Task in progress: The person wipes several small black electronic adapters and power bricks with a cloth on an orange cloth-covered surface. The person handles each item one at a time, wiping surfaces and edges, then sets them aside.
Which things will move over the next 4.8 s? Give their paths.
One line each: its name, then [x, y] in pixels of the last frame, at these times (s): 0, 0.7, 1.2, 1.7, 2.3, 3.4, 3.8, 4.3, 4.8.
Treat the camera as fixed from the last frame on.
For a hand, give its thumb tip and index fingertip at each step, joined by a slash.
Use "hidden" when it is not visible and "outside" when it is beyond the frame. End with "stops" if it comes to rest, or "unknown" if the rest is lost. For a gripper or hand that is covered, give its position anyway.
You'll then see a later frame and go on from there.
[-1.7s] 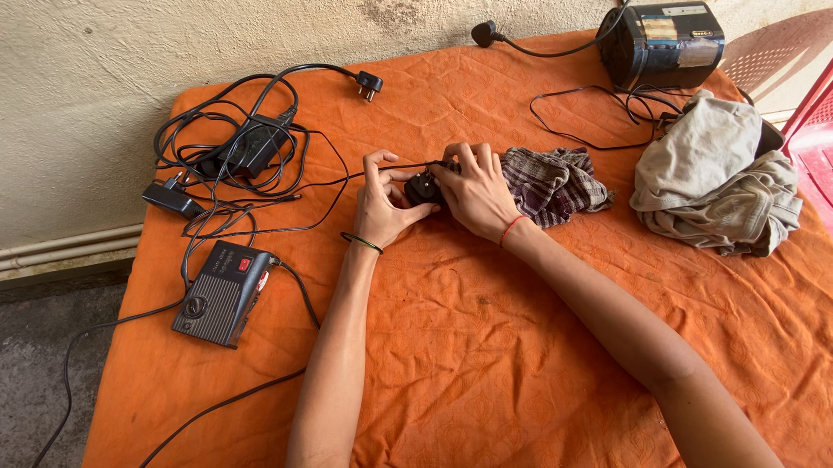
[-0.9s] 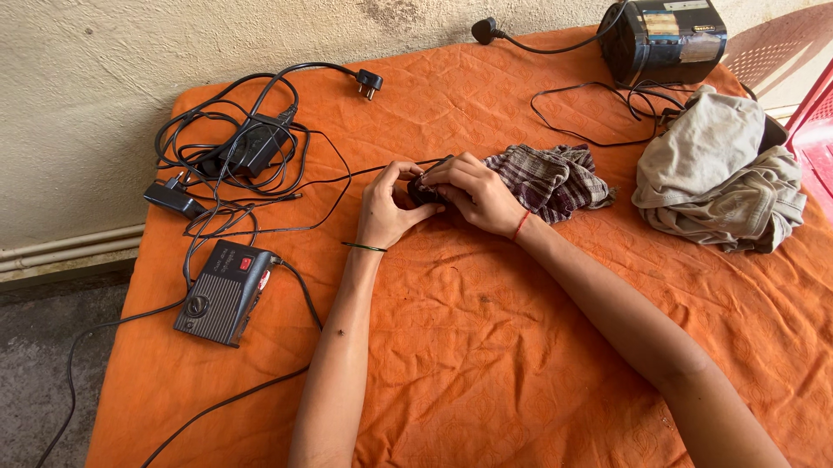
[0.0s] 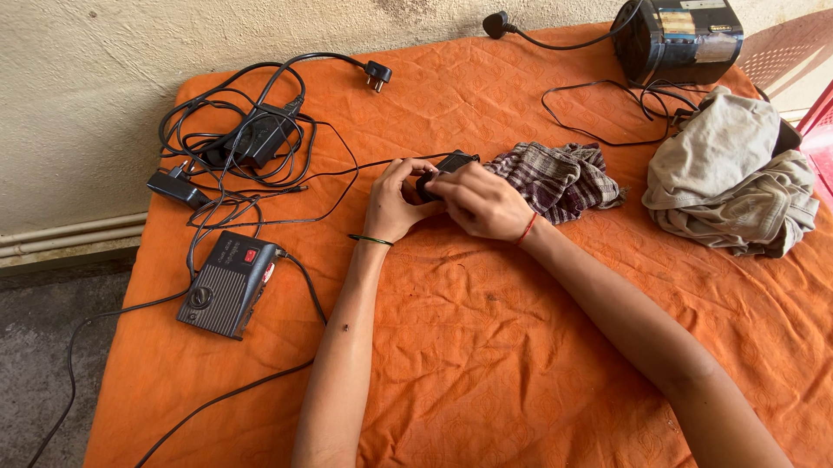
black plug-in power adapter: [444, 175] [444, 176] [441, 177] [437, 179] [439, 175] [444, 180] [441, 175] [455, 186] [459, 183]
maroon and white plaid cloth: [554, 179] [565, 176] [564, 179] [564, 176] [570, 176] [570, 176] [568, 175] [574, 175] [571, 168]
left hand: [439, 201]/[431, 168] [452, 204]/[433, 168] [449, 203]/[427, 169] [445, 202]/[417, 150] [444, 198]/[421, 150] [454, 203]/[408, 130] [448, 195]/[402, 131] [463, 202]/[418, 132] [467, 207]/[429, 138]
right hand: [450, 196]/[435, 182] [469, 173]/[461, 157] [467, 186]/[454, 170] [454, 190]/[438, 164] [468, 169]/[461, 145] [461, 164]/[464, 153] [459, 180]/[453, 169] [471, 181]/[460, 167] [470, 181]/[461, 162]

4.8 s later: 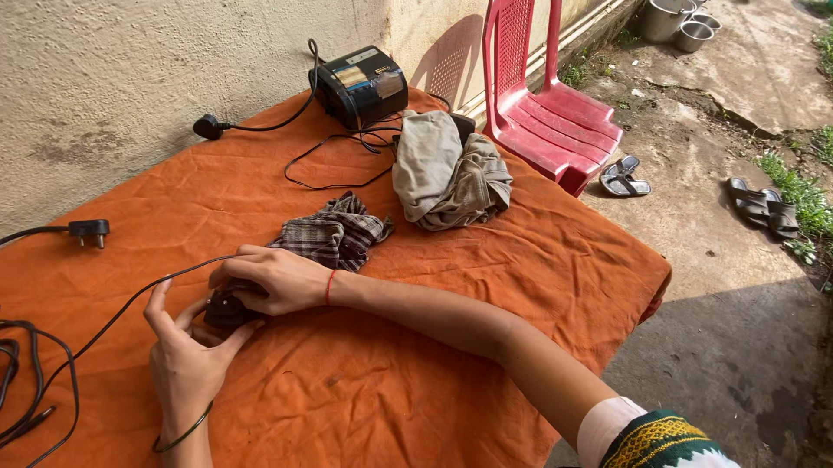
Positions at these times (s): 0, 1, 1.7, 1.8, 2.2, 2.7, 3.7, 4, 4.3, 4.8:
black plug-in power adapter: [232, 304] [222, 295] [226, 294] [227, 293] [226, 295] [217, 289] stops
left hand: [255, 321]/[169, 282] [238, 320]/[154, 295] [251, 328]/[198, 285] [240, 323]/[203, 282] [249, 323]/[210, 294] [233, 321]/[197, 289] [241, 314]/[208, 293] [238, 320]/[200, 284] [238, 322]/[206, 282] [225, 324]/[206, 282]
right hand: [241, 297]/[219, 287] [249, 275]/[232, 258] [233, 296]/[219, 285] [236, 301]/[217, 302] [248, 267]/[240, 256] [250, 315]/[225, 307] [237, 264]/[219, 255] [241, 307]/[221, 304] [248, 278]/[237, 277] [254, 310]/[245, 305]

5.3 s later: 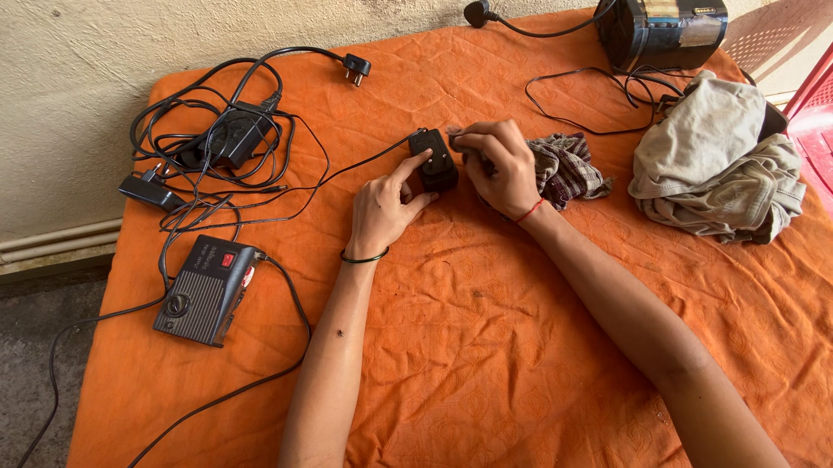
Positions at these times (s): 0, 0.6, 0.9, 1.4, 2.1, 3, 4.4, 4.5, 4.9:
black plug-in power adapter: [433, 160] [431, 160] [428, 155] [428, 156] [429, 154] [428, 192] [434, 190] [430, 192] [435, 197]
maroon and white plaid cloth: [561, 169] [555, 170] [550, 169] [562, 168] [558, 168] [551, 171] [546, 180] [555, 172] [548, 169]
left hand: [433, 197]/[426, 150] [431, 195]/[419, 147] [428, 190]/[422, 146] [436, 191]/[417, 155] [446, 201]/[390, 123] [439, 212]/[401, 137] [442, 218]/[404, 144] [442, 217]/[404, 141] [439, 226]/[413, 140]
right hand: [472, 151]/[462, 143] [461, 167]/[455, 158] [445, 194]/[435, 185] [468, 158]/[463, 150] [469, 157]/[459, 148] [440, 182]/[432, 173] [473, 192]/[461, 191] [452, 194]/[442, 187] [440, 179]/[433, 169]

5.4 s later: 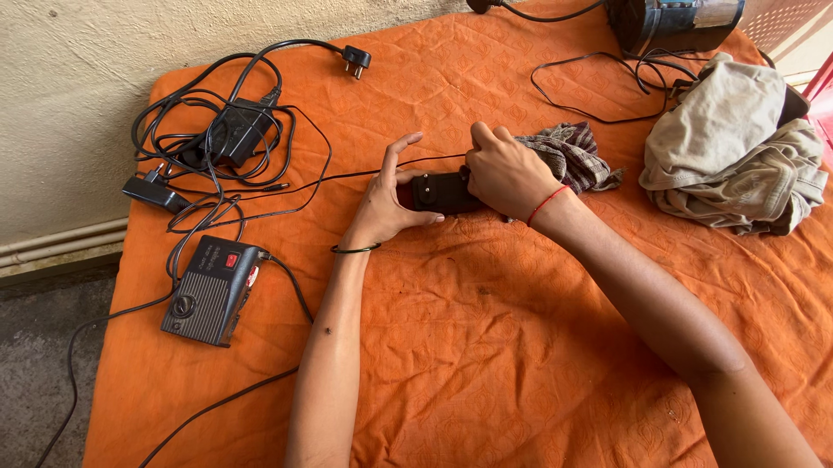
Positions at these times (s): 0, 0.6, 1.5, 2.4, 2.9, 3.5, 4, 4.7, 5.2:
black plug-in power adapter: [445, 192] [438, 176] [433, 172] [437, 165] [439, 173] [436, 177] [430, 183] [434, 185] [438, 184]
maroon and white plaid cloth: [562, 160] [531, 184] [543, 176] [519, 131] stops
beige printed cloth: [731, 148] [731, 148] [731, 148] [715, 142] [690, 164] [644, 204] [632, 201] stops
left hand: [446, 222]/[416, 134] [445, 203]/[409, 133] [438, 185]/[405, 136] [440, 192]/[409, 125] [450, 205]/[416, 128] [447, 208]/[408, 124] [440, 208]/[408, 126] [442, 213]/[410, 130] [442, 210]/[432, 159]
right hand: [473, 172]/[482, 171] [486, 183]/[481, 174] [492, 168]/[482, 164] [743, 57]/[762, 48] unknown

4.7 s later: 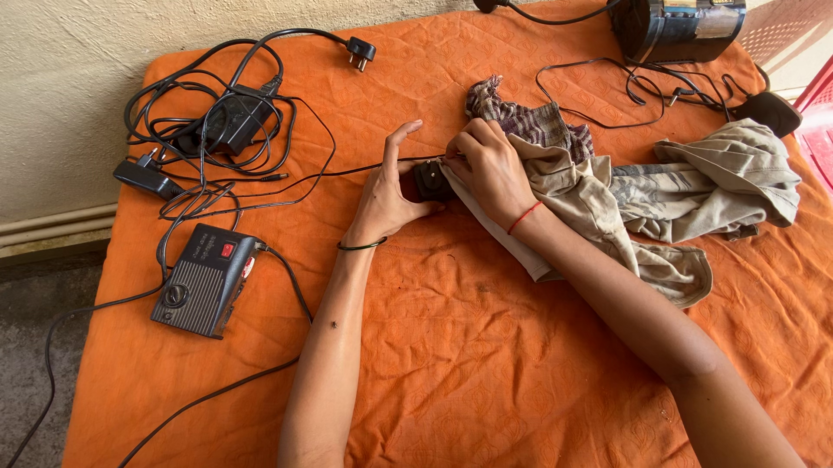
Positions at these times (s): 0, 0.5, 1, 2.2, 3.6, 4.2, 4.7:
black plug-in power adapter: [436, 179] [440, 179] [437, 179] [445, 175] [447, 170] [434, 152] [434, 160]
beige printed cloth: [635, 202] [637, 200] [633, 201] [633, 197] [662, 216] [696, 184] [696, 184]
left hand: [443, 208]/[414, 123] [443, 204]/[435, 153] [441, 203]/[428, 157] [449, 200]/[428, 161] [439, 190]/[429, 142] [434, 174]/[411, 132] [437, 181]/[425, 145]
right hand: [449, 159]/[456, 150] [474, 166]/[477, 157] [449, 179]/[457, 172] [478, 193]/[485, 178] [556, 194]/[546, 168] [744, 87]/[768, 39] [509, 200]/[502, 169]

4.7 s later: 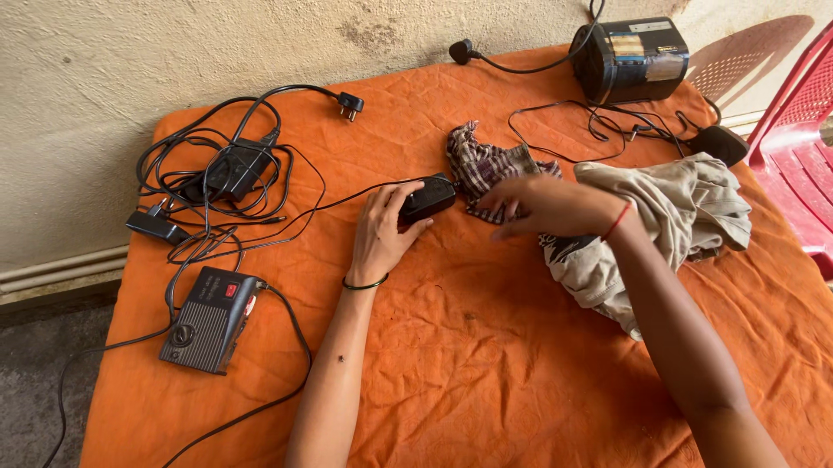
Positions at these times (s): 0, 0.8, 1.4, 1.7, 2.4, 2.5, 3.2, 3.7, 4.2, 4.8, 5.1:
black plug-in power adapter: [426, 199] [433, 223] [434, 221] [436, 221] [431, 225] [430, 226] [431, 217] [430, 206] [423, 200] [424, 202] [440, 210]
maroon and white plaid cloth: [495, 169] [514, 179] [500, 174] [500, 175] [491, 181] [494, 182] [502, 174] [502, 174] [482, 149] stops
left hand: [429, 218]/[417, 186] [422, 205]/[411, 198] [445, 235]/[428, 210] [440, 235]/[430, 211] [433, 225]/[425, 205] [427, 224]/[424, 199] [448, 244]/[431, 197] [438, 226]/[421, 190] [435, 212]/[415, 183] [434, 215]/[421, 184] [441, 219]/[435, 188]
right hand: [496, 236]/[489, 206] [551, 189]/[569, 181] [450, 213]/[448, 205] [457, 212]/[450, 200] [444, 228]/[433, 213] [438, 239]/[422, 222] [458, 210]/[453, 197] [475, 197]/[469, 189] [488, 87]/[495, 57] [640, 126]/[661, 116] [566, 149]/[574, 123]

